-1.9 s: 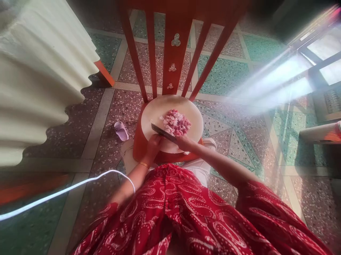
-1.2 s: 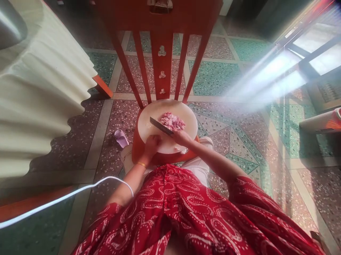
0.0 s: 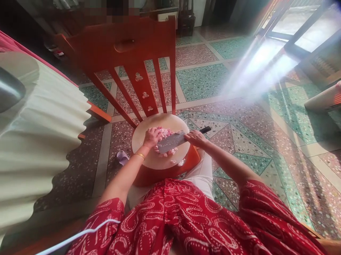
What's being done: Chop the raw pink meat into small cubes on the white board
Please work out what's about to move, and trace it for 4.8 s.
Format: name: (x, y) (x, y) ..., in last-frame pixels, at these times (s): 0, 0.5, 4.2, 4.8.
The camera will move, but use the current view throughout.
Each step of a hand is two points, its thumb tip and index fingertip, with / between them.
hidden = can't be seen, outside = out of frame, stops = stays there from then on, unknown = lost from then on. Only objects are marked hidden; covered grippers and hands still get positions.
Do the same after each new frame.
cleaver with black handle: (173, 142) (169, 146) (162, 149) (162, 148)
right hand: (186, 137)/(186, 139) (181, 140)/(181, 141) (170, 154)/(169, 152) (173, 160)/(173, 160)

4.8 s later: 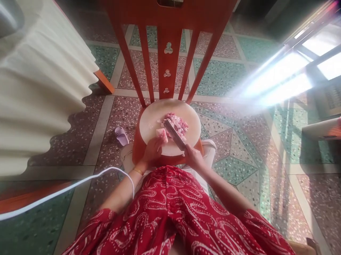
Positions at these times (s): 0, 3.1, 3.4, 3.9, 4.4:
cleaver with black handle: (175, 135) (165, 132) (160, 127) (169, 148) (165, 155)
raw pink meat piece: (163, 135) (154, 138) (154, 141) (154, 120) (151, 121)
left hand: (162, 147)/(166, 139) (155, 147)/(156, 144) (153, 144)/(154, 137) (150, 125)/(149, 119) (167, 147)/(165, 144)
right hand: (186, 150)/(184, 150) (176, 142)/(174, 137) (170, 138)/(169, 135) (184, 153)/(182, 151) (178, 150)/(175, 151)

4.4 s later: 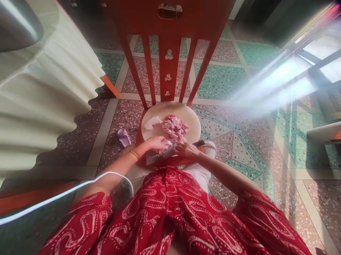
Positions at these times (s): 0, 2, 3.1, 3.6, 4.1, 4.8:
cleaver with black handle: (165, 154) (169, 139) (166, 137) (154, 133) (164, 139) (168, 135)
raw pink meat strip: (167, 144) (163, 142) (164, 142) (161, 139) (164, 144) (160, 144)
right hand: (178, 150)/(175, 152) (181, 149)/(178, 142) (179, 147)/(177, 141) (169, 142)/(166, 139) (177, 150)/(174, 142) (182, 147)/(179, 144)

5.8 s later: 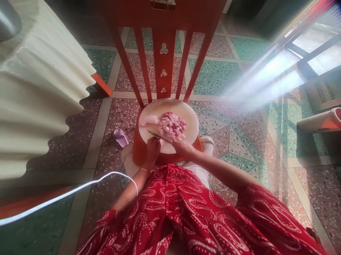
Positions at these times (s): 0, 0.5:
cleaver with black handle: (160, 137) (151, 135)
right hand: (176, 146)/(174, 143) (165, 142)/(163, 139)

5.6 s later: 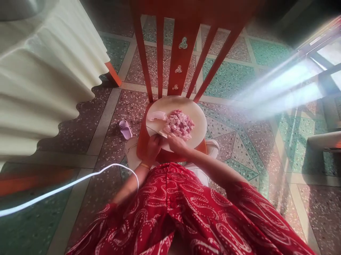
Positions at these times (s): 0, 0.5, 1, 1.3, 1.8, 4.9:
cleaver with black handle: (158, 132) (162, 134) (163, 133) (177, 122) (189, 130) (167, 127)
raw pink meat piece: (158, 115) (158, 115) (158, 115) (158, 115) (158, 115) (167, 135)
right hand: (170, 140)/(167, 137) (174, 145)/(172, 139) (176, 141)/(172, 136) (190, 133)/(189, 131) (197, 128)/(195, 128) (180, 138)/(176, 130)

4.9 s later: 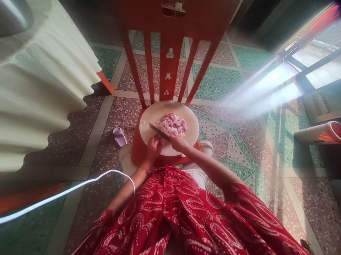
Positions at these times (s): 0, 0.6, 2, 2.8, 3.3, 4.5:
cleaver with black handle: (160, 132) (157, 132) (152, 129) (164, 138) (166, 139) (152, 130)
right hand: (174, 141)/(170, 134) (169, 143)/(166, 137) (165, 140)/(163, 136) (176, 148)/(172, 140) (177, 148)/(173, 141) (167, 142)/(163, 137)

